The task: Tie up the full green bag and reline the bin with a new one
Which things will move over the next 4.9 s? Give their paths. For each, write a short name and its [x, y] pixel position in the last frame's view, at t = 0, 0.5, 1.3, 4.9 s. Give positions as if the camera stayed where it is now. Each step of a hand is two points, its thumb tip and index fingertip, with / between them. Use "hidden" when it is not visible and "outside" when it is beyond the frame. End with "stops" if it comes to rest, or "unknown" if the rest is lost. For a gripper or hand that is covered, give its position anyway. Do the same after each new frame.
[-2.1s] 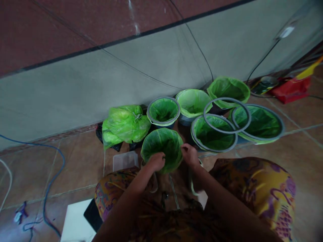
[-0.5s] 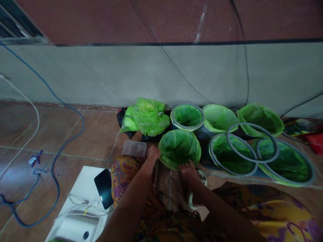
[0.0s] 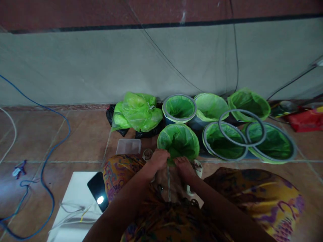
right hand: [178, 166]/[173, 162] [177, 165]/[177, 163] [184, 127]/[182, 125] unknown

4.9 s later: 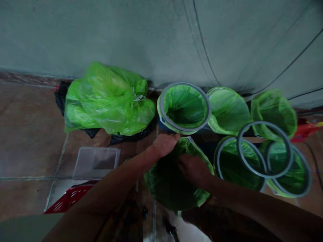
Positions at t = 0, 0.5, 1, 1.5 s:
green bin liner bag: [177, 176] [174, 168] [175, 169] [171, 171]
left hand: [172, 141]/[175, 140] [159, 141]/[160, 140] [173, 141]/[173, 127] unknown

